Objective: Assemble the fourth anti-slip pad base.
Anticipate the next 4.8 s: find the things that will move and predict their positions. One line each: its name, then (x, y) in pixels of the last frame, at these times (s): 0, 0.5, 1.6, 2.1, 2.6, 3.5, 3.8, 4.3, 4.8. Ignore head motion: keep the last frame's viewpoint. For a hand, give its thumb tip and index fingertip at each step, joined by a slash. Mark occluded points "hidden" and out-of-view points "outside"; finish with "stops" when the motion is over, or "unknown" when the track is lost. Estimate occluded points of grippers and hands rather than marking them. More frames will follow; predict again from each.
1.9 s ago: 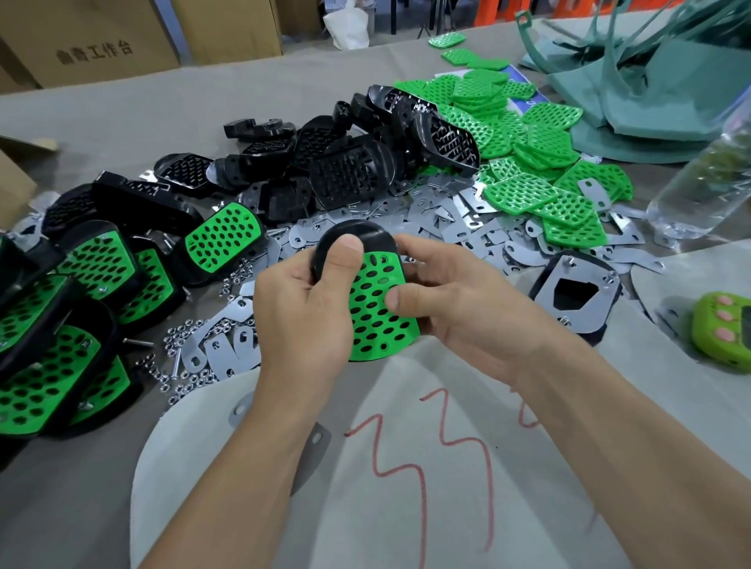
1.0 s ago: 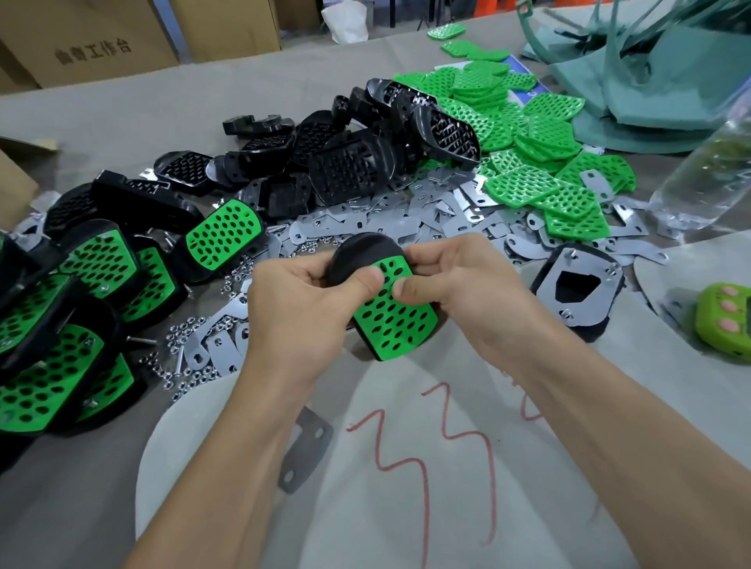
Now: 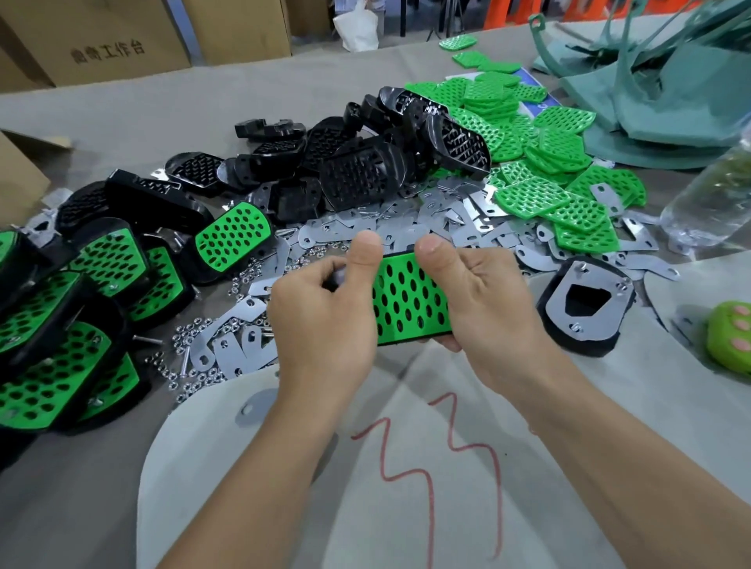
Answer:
black pad base with green perforated insert: (401, 297) (405, 301) (385, 300) (378, 272) (270, 275) (185, 264) (201, 258) (190, 225) (215, 237)
left hand: (373, 225)/(347, 305) (382, 232)/(370, 299) (371, 292)/(381, 279) (360, 299)/(365, 266) (243, 230)/(257, 247) (164, 216)/(166, 232) (165, 227)/(180, 228) (169, 228)/(189, 223) (195, 244)/(217, 239)
right hand: (416, 229)/(431, 306) (422, 236)/(401, 295) (407, 293)/(384, 289) (407, 273)/(386, 267) (303, 283)/(293, 296) (256, 330)/(255, 334) (264, 330)/(262, 321) (302, 313)/(283, 313) (259, 362)/(246, 328)

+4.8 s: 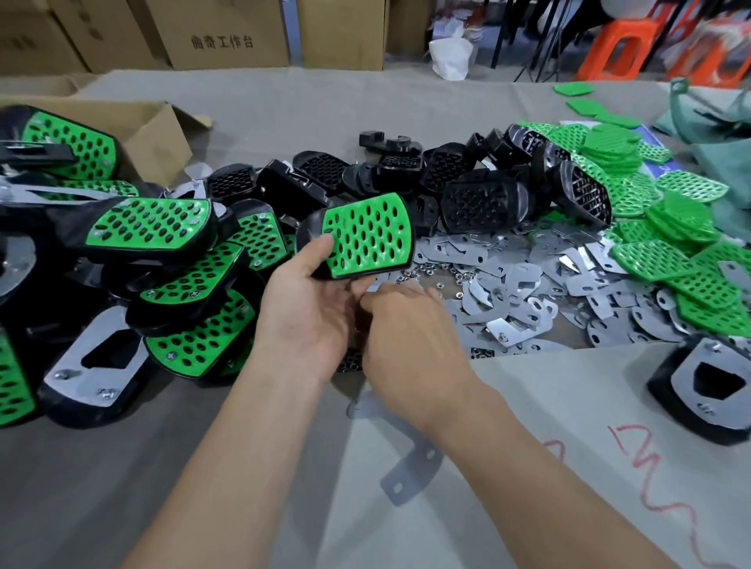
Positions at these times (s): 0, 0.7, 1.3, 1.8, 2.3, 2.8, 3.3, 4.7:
black pad base with green perforated insert: (358, 237) (354, 238) (418, 274) (417, 276) (413, 268) (414, 273) (418, 279) (419, 283)
left hand: (339, 240)/(360, 240) (347, 256)/(350, 229) (417, 294)/(428, 249) (417, 291)/(424, 246) (409, 285)/(414, 216) (407, 289)/(421, 228) (423, 291)/(432, 238) (418, 287)/(418, 237)
right hand: (365, 360)/(360, 326) (377, 303)/(374, 305) (457, 265)/(457, 255) (450, 271)/(456, 269) (447, 288)/(462, 285) (443, 284)/(469, 281) (441, 288)/(431, 275) (447, 274)/(440, 264)

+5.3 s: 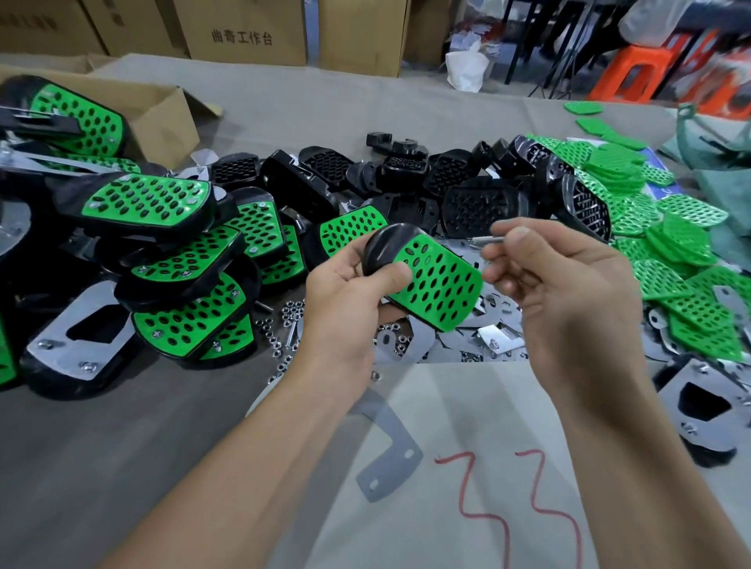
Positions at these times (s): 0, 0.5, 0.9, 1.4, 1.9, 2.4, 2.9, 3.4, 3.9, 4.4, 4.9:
black pad base with green perforated insert: (425, 277) (420, 285) (419, 285) (412, 279) (416, 287) (424, 299) (438, 286) (437, 298) (449, 289) (445, 285) (410, 279)
silver screw: (487, 239) (438, 261) hidden hidden hidden hidden (450, 262) hidden hidden hidden hidden
left hand: (407, 276)/(407, 244) (413, 280)/(422, 246) (419, 286)/(432, 234) (415, 284)/(422, 229) (412, 288)/(424, 233) (408, 292)/(427, 241) (429, 295)/(441, 245) (454, 274)/(447, 257) (443, 316)/(449, 293) (425, 285)/(424, 256) (414, 269)/(416, 237)
right hand: (505, 238)/(491, 232) (452, 267)/(448, 259) (442, 274)/(433, 275) (441, 274)/(436, 269) (439, 276)/(438, 268) (425, 277)/(408, 271) (434, 278)/(463, 242) (430, 282)/(473, 313) (458, 261)/(468, 290) (480, 246)/(482, 271) (442, 269)/(453, 318)

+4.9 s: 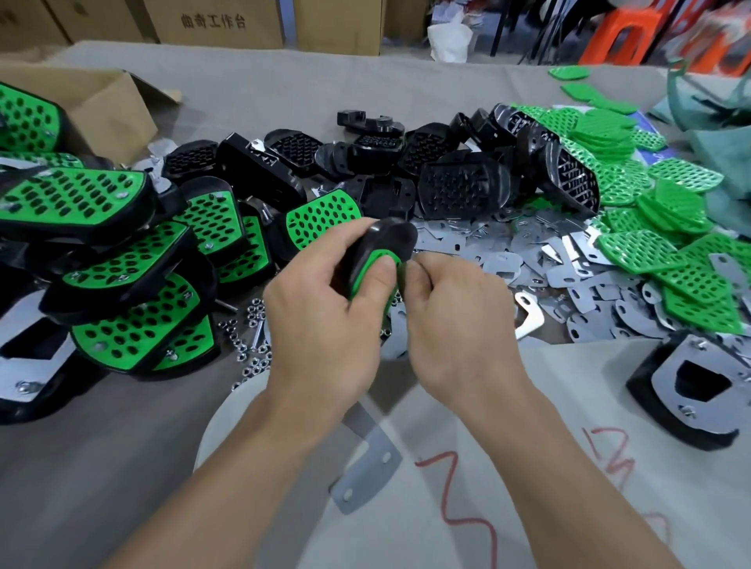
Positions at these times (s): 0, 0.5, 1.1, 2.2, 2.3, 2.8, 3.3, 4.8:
black pad base with green perforated insert: (378, 267) (382, 273) (378, 264) (318, 237) (336, 251) (356, 275) (365, 269) (296, 207)
silver screw: hidden hidden hidden (342, 211) (360, 235) hidden hidden (313, 168)
silver screw: hidden hidden hidden hidden (397, 269) (366, 252) (374, 258) (258, 181)
left hand: (381, 256)/(381, 221) (373, 243)/(382, 225) (376, 240)/(389, 212) (317, 238)/(301, 208) (337, 254)/(320, 219) (372, 263)/(371, 231) (372, 272)/(374, 215) (253, 192)/(274, 182)
right hand: (414, 254)/(427, 307) (386, 231)/(372, 287) (395, 239)/(367, 269) (392, 265)/(386, 285) (415, 250)/(404, 262) (376, 263)/(373, 260) (390, 264)/(385, 264) (340, 296)/(336, 278)

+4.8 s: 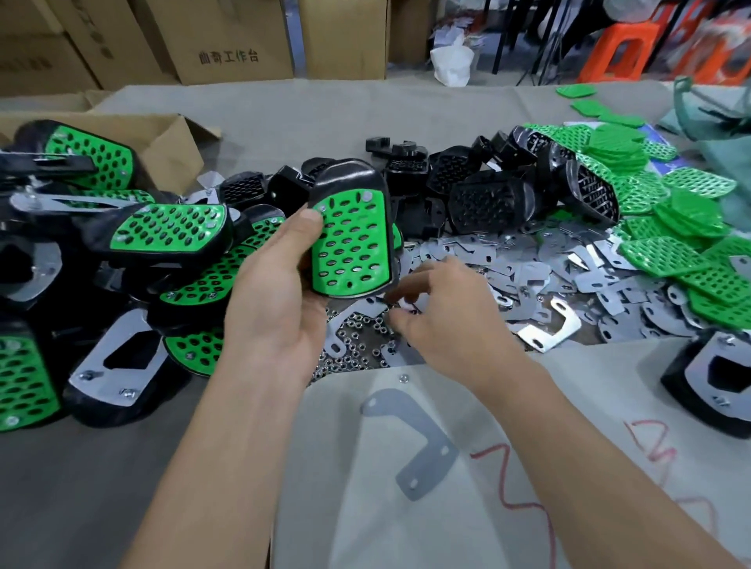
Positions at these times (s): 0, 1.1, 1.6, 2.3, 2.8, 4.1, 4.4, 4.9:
black pad base with green perforated insert: (352, 230) (376, 233) (396, 233) (407, 236) (421, 239) (433, 269) (437, 280) (437, 295)
silver screw: (367, 196) (388, 206) (418, 209) (429, 212) (445, 216) (463, 250) (455, 248) (453, 271)
silver screw: (320, 209) (359, 211) (376, 211) (385, 214) (398, 221) (416, 244) hidden hidden
silver screw: hidden (418, 269) (408, 282) (412, 289) hidden (429, 322) (449, 326) (448, 340)
left hand: (317, 219)/(333, 209) (380, 286)/(352, 222) (393, 294)/(367, 216) (402, 292)/(385, 226) (424, 298)/(411, 245) (418, 269)/(411, 294) (413, 259)/(417, 244) (416, 275)/(435, 250)
right hand: (386, 307)/(381, 291) (428, 277)/(426, 269) (419, 284)/(415, 283) (415, 282)/(408, 257) (429, 293)/(425, 267) (450, 266)/(433, 284) (452, 265)/(436, 273) (449, 282)/(432, 252)

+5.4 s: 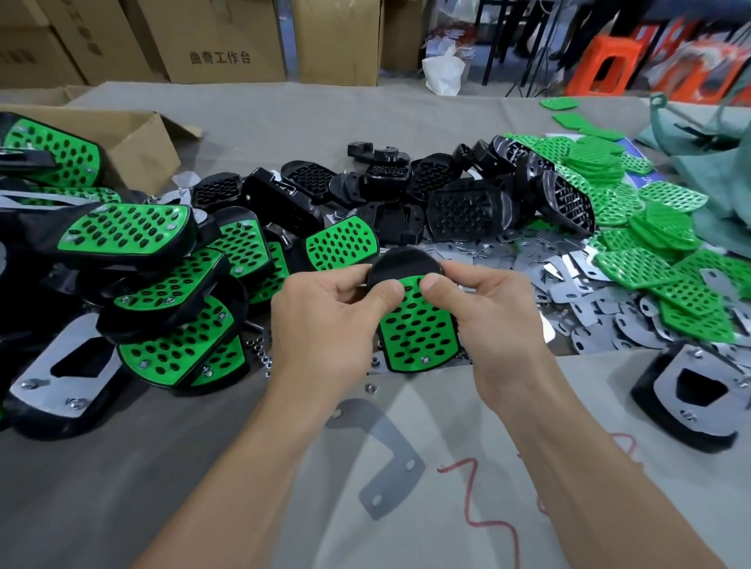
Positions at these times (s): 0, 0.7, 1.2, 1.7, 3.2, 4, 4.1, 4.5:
black pad base with green perforated insert: (413, 311) (409, 293) (465, 385) (487, 443) (484, 429) (486, 436) (489, 443) (496, 416)
silver screw: (421, 272) (415, 261) hidden hidden (472, 394) (473, 399) (476, 407) (484, 380)
silver screw: hidden hidden hidden hidden (470, 435) (473, 445) (477, 453) (485, 422)
silver screw: (425, 360) hidden hidden hidden (547, 422) (549, 428) (553, 435) (561, 408)
flat gray metal plate: hidden hidden hidden hidden hidden (508, 328) (538, 268) hidden
left hand: (406, 275)/(411, 254) (390, 264)/(391, 248) (478, 412)/(464, 370) (484, 484)/(462, 426) (475, 435)/(466, 372) (481, 445)/(463, 374) (482, 453)/(469, 376) (491, 418)/(482, 366)
right hand: (423, 280)/(407, 269) (428, 347)/(397, 241) (554, 418)/(468, 355) (564, 504)/(504, 424) (522, 348)/(523, 344) (526, 296)/(513, 293) (573, 279)/(549, 259) (542, 291)/(522, 252)

